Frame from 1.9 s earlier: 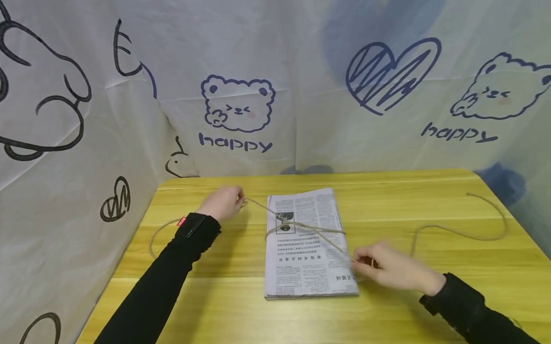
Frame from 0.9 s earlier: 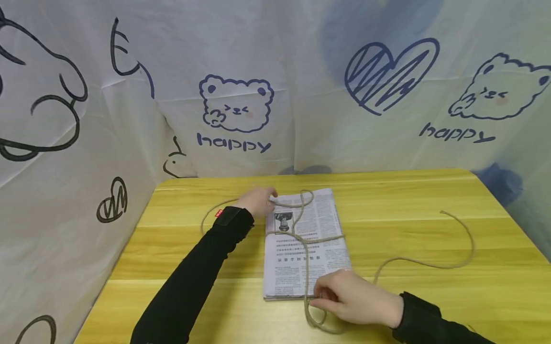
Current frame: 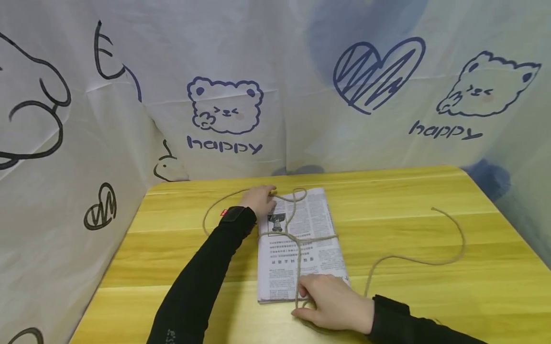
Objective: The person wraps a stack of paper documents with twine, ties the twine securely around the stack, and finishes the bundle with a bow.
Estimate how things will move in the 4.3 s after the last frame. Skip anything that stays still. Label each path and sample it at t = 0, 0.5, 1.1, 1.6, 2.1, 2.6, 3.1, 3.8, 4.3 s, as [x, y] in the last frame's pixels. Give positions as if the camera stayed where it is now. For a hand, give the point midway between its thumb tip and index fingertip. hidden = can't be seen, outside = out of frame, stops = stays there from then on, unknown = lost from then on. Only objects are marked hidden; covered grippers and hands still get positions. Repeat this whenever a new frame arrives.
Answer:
stack of folded newspapers: [300, 244] [303, 249] [310, 248] stops
length of brown twine: [298, 241] [300, 243] [305, 250] stops
left hand: [274, 193] [266, 205] [250, 251] [232, 254] [203, 241] [189, 242] [266, 249] [259, 238] [257, 237]
right hand: [296, 299] [311, 300] [351, 254] [357, 274] [355, 273] [366, 247] [360, 240] [354, 234] [352, 238]

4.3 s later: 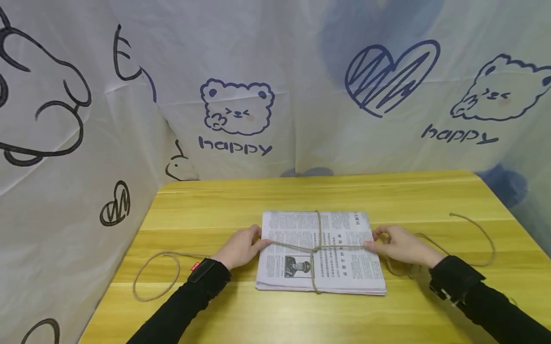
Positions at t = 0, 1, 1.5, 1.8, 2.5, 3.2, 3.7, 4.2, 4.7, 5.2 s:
left hand: [266, 237] [261, 240] [253, 241] [247, 240] [273, 251] [264, 235] [263, 234] [263, 232] [270, 212] [281, 209]
right hand: [361, 241] [365, 242] [385, 244] [389, 235] [358, 234] [362, 242] [362, 239] [361, 233] [345, 212] [343, 222]

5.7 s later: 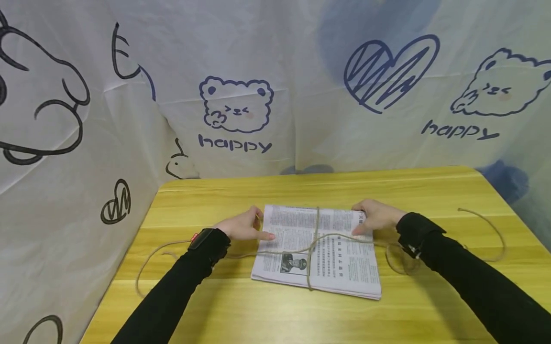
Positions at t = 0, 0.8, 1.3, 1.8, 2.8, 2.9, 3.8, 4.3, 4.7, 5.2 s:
stack of folded newspapers: [316, 249] [317, 230] [316, 208] [313, 259] stops
length of brown twine: [313, 245] [313, 229] [318, 208] [314, 256] stops
left hand: [266, 224] [251, 239] [252, 221] [244, 245] [239, 249] [238, 247] [225, 247] [244, 230] [263, 234] [267, 239]
right hand: [344, 226] [351, 207] [365, 196] [356, 259] [403, 252] [405, 242] [393, 222] [365, 236] [360, 239] [373, 218]

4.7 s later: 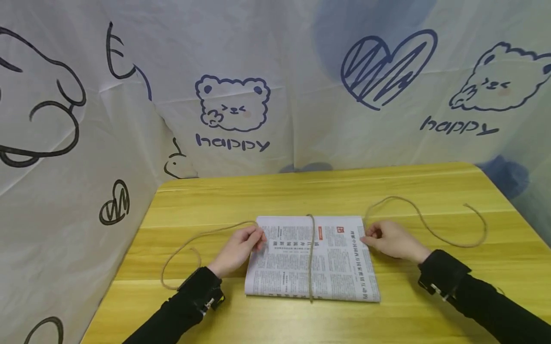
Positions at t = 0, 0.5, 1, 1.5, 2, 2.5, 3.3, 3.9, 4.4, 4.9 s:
left hand: [262, 233] [266, 238] [253, 240] [248, 245] [250, 246] [253, 248] [254, 246] [252, 247] [255, 243] [256, 238]
right hand: [359, 236] [372, 216] [400, 207] [407, 208] [409, 203] [406, 210] [358, 236] [381, 249] [377, 243] [376, 229]

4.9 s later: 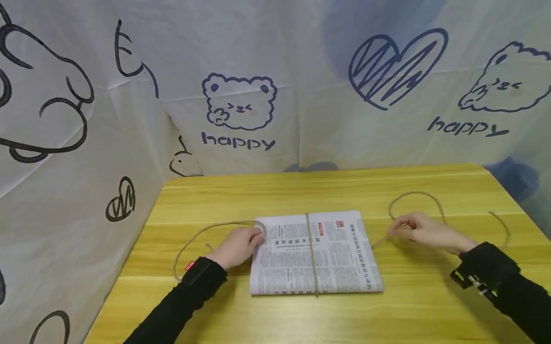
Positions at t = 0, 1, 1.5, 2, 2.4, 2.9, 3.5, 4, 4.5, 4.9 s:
length of brown twine: [313, 251] [314, 251] [314, 251] [314, 251] [314, 250] [315, 251] [313, 238] stops
left hand: [260, 237] [255, 181] [280, 151] [322, 157] [274, 134] [217, 133] [286, 152] [288, 167] [297, 198] [303, 191]
right hand: [382, 230] [372, 183] [347, 179] [381, 171] [362, 161] [278, 215] [320, 178] [366, 199] [375, 226] [357, 244]

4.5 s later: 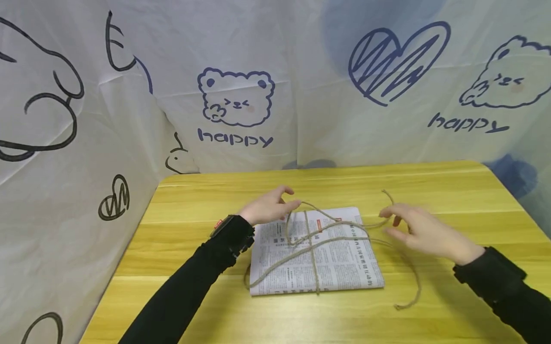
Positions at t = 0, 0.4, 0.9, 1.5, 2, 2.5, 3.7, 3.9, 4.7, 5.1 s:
left hand: [295, 196] [301, 188] [269, 168] [184, 153] [219, 220] [263, 230] [235, 224] [217, 218] [214, 210] [231, 202]
right hand: [374, 224] [356, 243] [363, 223] [370, 209] [371, 221] [341, 219] [357, 231] [360, 231] [351, 226] [345, 222]

